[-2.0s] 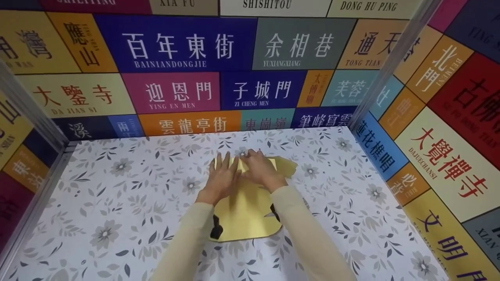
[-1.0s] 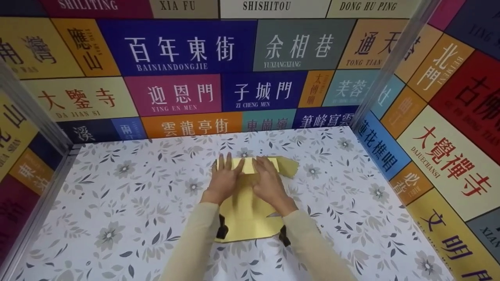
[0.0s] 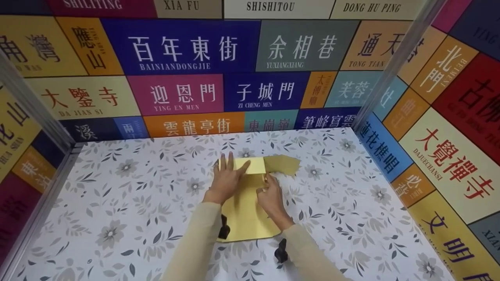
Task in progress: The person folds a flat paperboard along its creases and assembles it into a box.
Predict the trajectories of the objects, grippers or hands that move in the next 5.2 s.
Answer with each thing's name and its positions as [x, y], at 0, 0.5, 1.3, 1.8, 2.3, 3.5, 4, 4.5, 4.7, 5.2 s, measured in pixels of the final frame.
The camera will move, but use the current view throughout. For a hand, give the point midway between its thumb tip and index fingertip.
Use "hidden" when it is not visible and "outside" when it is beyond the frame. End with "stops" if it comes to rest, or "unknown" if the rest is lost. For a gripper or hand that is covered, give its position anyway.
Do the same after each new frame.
right hand: [267, 176] [267, 177] [279, 182] [279, 186] [276, 182] [270, 178] [272, 178] [280, 166] [283, 161] [294, 155]

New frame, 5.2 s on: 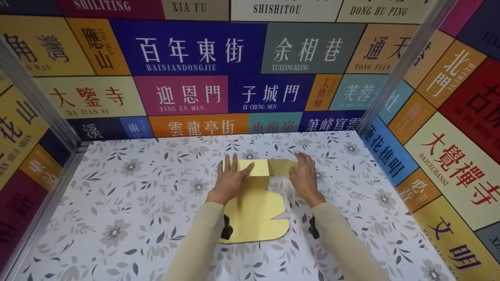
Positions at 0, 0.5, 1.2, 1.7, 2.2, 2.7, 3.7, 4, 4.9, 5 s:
right hand: [298, 157] [299, 164] [298, 171] [293, 175] [288, 179] [282, 182] [271, 176] [269, 177] [272, 169] [273, 166]

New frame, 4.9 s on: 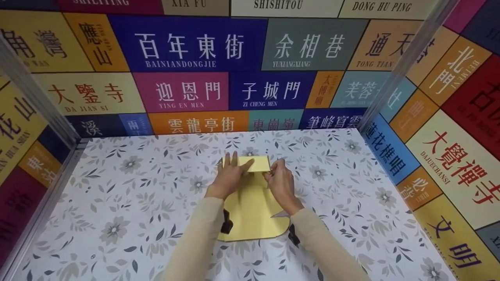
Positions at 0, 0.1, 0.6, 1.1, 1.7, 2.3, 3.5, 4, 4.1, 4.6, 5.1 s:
yellow paperboard box: [251, 197] [251, 198] [251, 198] [251, 197] [250, 197] [250, 197] [250, 205] [254, 209] [255, 210] [257, 208] [258, 192]
right hand: [273, 167] [273, 164] [273, 165] [273, 166] [271, 170] [270, 171] [270, 177] [269, 178] [269, 178] [266, 176] [260, 193]

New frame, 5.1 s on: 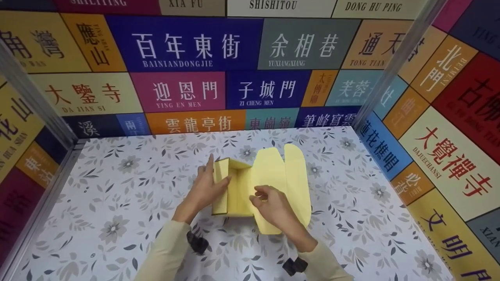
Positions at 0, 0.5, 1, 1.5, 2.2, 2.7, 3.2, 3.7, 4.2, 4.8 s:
yellow paperboard box: [255, 188] [249, 183] [248, 182] [253, 184] [248, 188] [247, 191] [246, 194] stops
left hand: [226, 161] [212, 163] [215, 174] [225, 188] [226, 206] [231, 215] [230, 217] [230, 217] [219, 198] [214, 171]
right hand: [258, 189] [253, 210] [254, 210] [264, 207] [272, 201] [275, 201] [273, 202] [273, 205] [285, 196] [290, 170]

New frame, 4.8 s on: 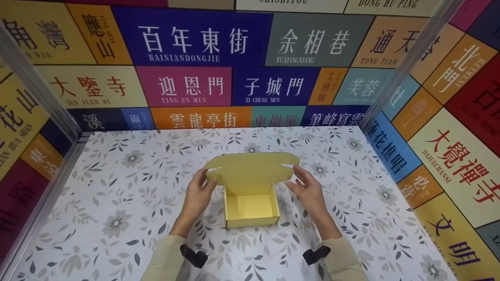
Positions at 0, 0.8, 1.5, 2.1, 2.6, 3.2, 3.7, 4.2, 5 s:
yellow paperboard box: [251, 194] [252, 192] [252, 193] [253, 197] [252, 204] [253, 206] stops
left hand: [218, 168] [226, 177] [232, 178] [233, 184] [233, 193] [235, 207] [226, 204] [221, 187] [237, 198]
right hand: [295, 170] [290, 178] [282, 179] [282, 184] [281, 193] [282, 203] [299, 199] [297, 183] [278, 192]

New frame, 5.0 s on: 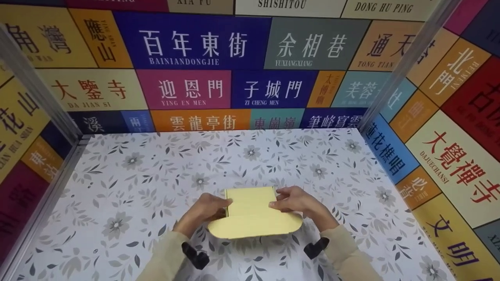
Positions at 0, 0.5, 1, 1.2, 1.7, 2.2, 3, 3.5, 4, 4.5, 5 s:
yellow paperboard box: [252, 211] [253, 215] [252, 215] [252, 215] [252, 215] [251, 217] [248, 206] [248, 200] stops
left hand: [236, 200] [236, 205] [234, 201] [234, 199] [232, 200] [230, 207] [227, 201] [227, 199] [227, 196] [223, 194] [216, 185]
right hand: [278, 194] [276, 199] [275, 199] [275, 198] [276, 197] [281, 205] [281, 198] [279, 194] [277, 190] [279, 190] [287, 182]

